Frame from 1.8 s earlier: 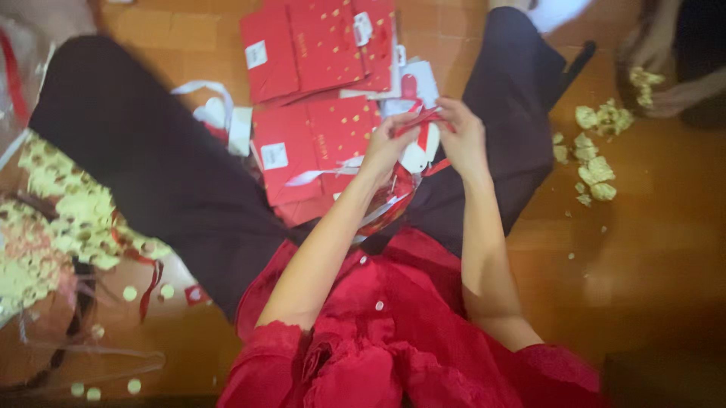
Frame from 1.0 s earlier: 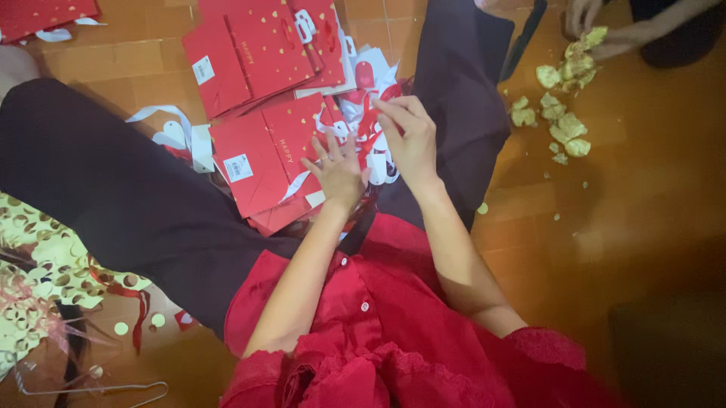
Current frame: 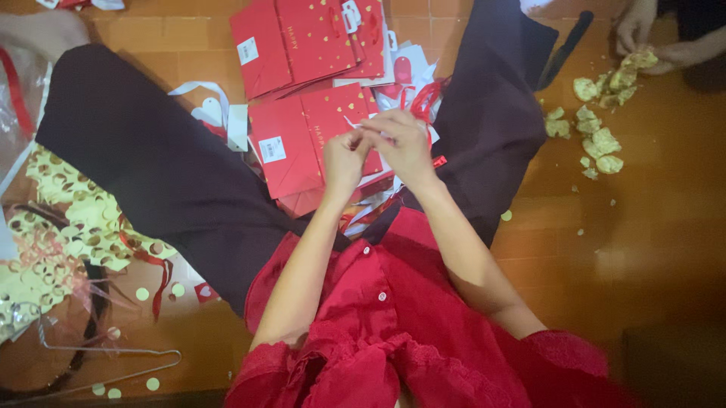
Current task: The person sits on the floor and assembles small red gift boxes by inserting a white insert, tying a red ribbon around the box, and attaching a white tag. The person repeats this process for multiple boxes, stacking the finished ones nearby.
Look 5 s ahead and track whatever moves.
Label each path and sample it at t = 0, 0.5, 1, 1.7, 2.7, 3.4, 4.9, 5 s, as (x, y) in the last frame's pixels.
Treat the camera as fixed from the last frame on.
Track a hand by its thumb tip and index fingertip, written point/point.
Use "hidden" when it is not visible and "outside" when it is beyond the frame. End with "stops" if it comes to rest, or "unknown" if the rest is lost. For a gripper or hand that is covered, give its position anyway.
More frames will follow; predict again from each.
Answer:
red ribbon: (424, 113) (395, 144) (388, 154) (369, 146) (340, 131) (328, 135) (355, 155) (355, 155)
left hand: (373, 137)/(374, 138) (362, 162)/(356, 136) (374, 147)/(348, 126) (352, 148)/(354, 148) (353, 143)/(353, 140) (276, 134)/(275, 131) (349, 126)/(346, 123) (349, 125)/(346, 123)
right hand: (369, 134)/(366, 121) (384, 125)/(384, 130) (386, 123)/(375, 121) (363, 147)/(365, 143) (365, 153)/(360, 122) (373, 151)/(366, 135) (372, 138)/(366, 116) (370, 140)/(363, 117)

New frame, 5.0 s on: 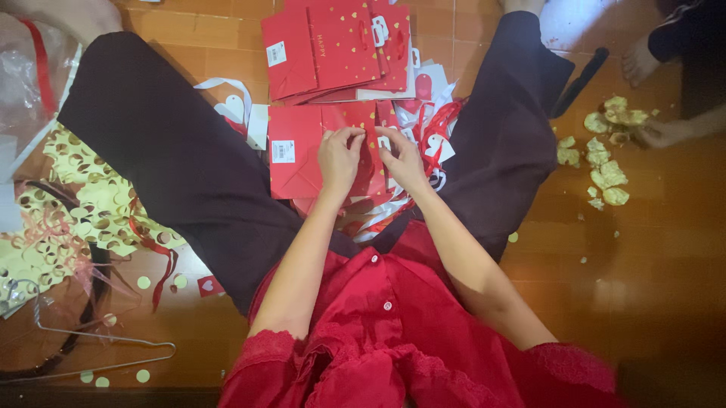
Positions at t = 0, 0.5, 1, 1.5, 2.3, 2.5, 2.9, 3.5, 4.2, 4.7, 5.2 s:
red gift bag with gold hearts: (318, 150) (313, 156) (314, 158) (327, 162) (330, 164) (335, 163) (336, 162) (334, 166) (320, 149) (322, 148) (350, 79)
red ribbon: (365, 164) (362, 167) (360, 168) (374, 161) (380, 170) (385, 166) (389, 163) (412, 146) hidden hidden (399, 80)
left hand: (362, 135)/(360, 133) (361, 144)/(358, 143) (364, 141)/(363, 136) (369, 148)/(371, 138) (387, 151)/(388, 155) (389, 142)/(391, 154) (384, 146)/(388, 147) (387, 175)/(375, 156) (369, 161)/(362, 127) (366, 158)/(351, 123) (310, 144)/(308, 132)
right hand: (382, 151)/(377, 129) (377, 136)/(365, 134) (374, 138)/(371, 136) (411, 126)/(407, 124) (418, 121)/(412, 119) (420, 121)/(415, 119) (444, 118)/(438, 117) (440, 121)/(433, 120) (377, 154)/(372, 145) (372, 166)/(395, 129) (407, 127)/(423, 95)

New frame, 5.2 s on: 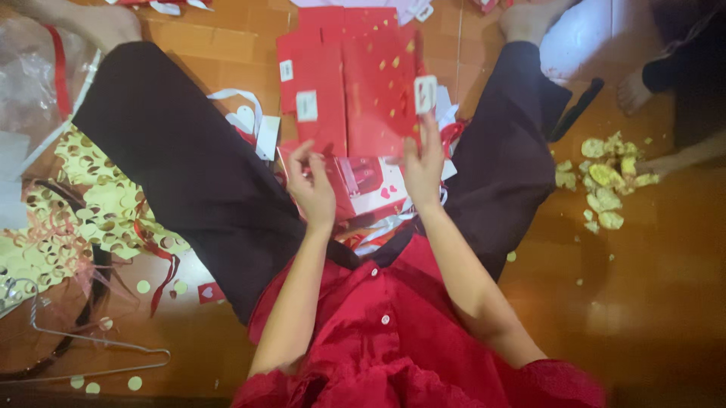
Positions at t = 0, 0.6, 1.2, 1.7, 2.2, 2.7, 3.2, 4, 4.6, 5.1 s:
red gift bag with gold hearts: (357, 96) (345, 72) stops
red and cream gift bag: (361, 187) (337, 172) (329, 174) (325, 172) (323, 172) (325, 172) (328, 179) (333, 197) (322, 199) (331, 190)
red ribbon: (405, 100) (390, 71) stops
white ribbon: hidden (424, 146) (422, 148) (403, 201) (386, 209) (394, 204) (400, 144) (421, 160) (368, 192) (374, 198)
left hand: (315, 157)/(313, 145) (383, 172)/(381, 164) (391, 181)/(370, 150) (378, 172)/(367, 164) (373, 173)/(366, 167) (367, 171)/(362, 167) (369, 180)/(363, 185) (372, 204)/(373, 205) (356, 197)/(357, 201) (368, 195)/(368, 197)
right hand: (410, 144)/(427, 115) (431, 152)/(429, 141) (432, 149)/(427, 141) (418, 175)/(413, 172) (397, 205)/(399, 200) (409, 196)/(406, 192) (400, 140)/(401, 141) (410, 169)/(411, 171) (371, 193)/(372, 185) (380, 200)/(383, 196)

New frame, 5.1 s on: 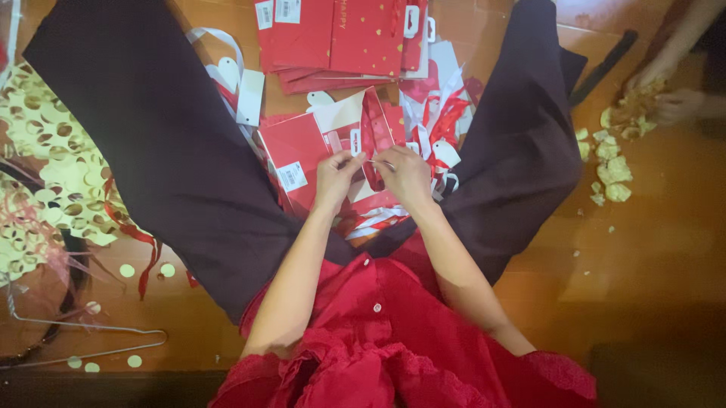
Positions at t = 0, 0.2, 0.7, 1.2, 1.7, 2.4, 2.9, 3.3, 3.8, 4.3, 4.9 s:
red and cream gift bag: (323, 154) (323, 151) (323, 151) (338, 152) (335, 149) (337, 151) (333, 153) (331, 156) (333, 159) (334, 157) (337, 154)
white ribbon: (370, 161) (365, 157) (352, 145) (339, 134) (337, 136) (348, 143) (372, 160) (363, 165) (362, 167) (374, 146) (410, 119)
left hand: (363, 157)/(363, 159) (364, 160)/(367, 150) (366, 155)/(368, 154) (289, 126)/(293, 124) (290, 124)/(293, 122) (341, 100)/(345, 87) (374, 125)/(369, 123) (370, 126)/(360, 120) (364, 132)/(366, 128) (359, 138)/(370, 127) (353, 129)/(377, 127)
right hand: (376, 164)/(379, 160) (378, 160)/(379, 156) (376, 162)/(381, 126) (395, 151)/(385, 130) (384, 147)/(381, 145) (389, 148)/(392, 148) (391, 146)/(391, 123) (394, 153)/(381, 126) (386, 131)/(381, 128) (384, 136)/(382, 127) (444, 107)/(440, 105)

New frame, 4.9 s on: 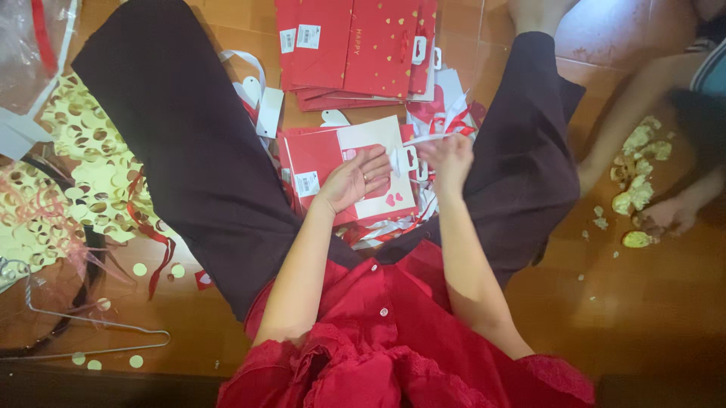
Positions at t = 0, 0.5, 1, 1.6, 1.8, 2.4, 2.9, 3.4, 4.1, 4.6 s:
red and cream gift bag: (346, 172) (347, 172) (339, 172) (340, 163) (349, 144) (361, 52) (345, 30) stops
white ribbon: (417, 142) (427, 138) (408, 140) (382, 143) (374, 131) (429, 39) (395, 34) stops
left hand: (362, 148)/(386, 148) (414, 185)/(389, 155) (385, 173)/(373, 144) (379, 170)/(354, 126) (372, 164)/(349, 127) (331, 151)/(315, 131) (339, 160)/(336, 147) (335, 160)/(333, 147) (347, 170)/(350, 157) (417, 184)/(405, 143)
right hand: (451, 131)/(447, 129) (454, 131)/(448, 130) (401, 181)/(396, 181) (381, 181)/(381, 163) (375, 177)/(377, 165) (422, 75)/(429, 60) (442, 137)/(438, 132) (439, 132)/(445, 129) (457, 103)/(464, 107) (454, 119)/(453, 114)

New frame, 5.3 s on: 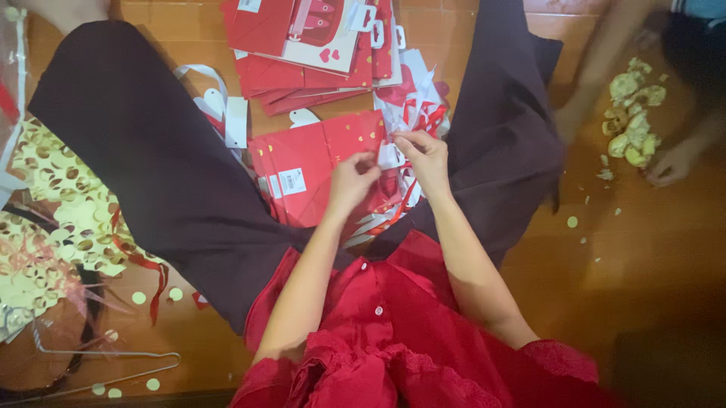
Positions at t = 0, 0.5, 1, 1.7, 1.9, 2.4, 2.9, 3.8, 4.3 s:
red ribbon: (405, 187) (394, 209) (389, 209) (342, 156) (346, 152) (360, 174) (362, 170) (361, 158) (358, 172)
left hand: (378, 169)/(376, 158) (363, 170)/(367, 168) (373, 175)/(371, 174) (291, 147)/(294, 148) (291, 138)/(293, 134) (345, 120)/(348, 121) (359, 141)/(358, 139) (356, 146)/(354, 144) (360, 148)/(357, 149)
right hand: (397, 142)/(394, 135) (378, 174)/(379, 170) (383, 169)/(384, 169) (387, 157)/(394, 159) (390, 161)/(396, 133) (386, 161)/(390, 138) (384, 159)/(383, 139) (376, 164)/(370, 148) (383, 144)/(369, 136)

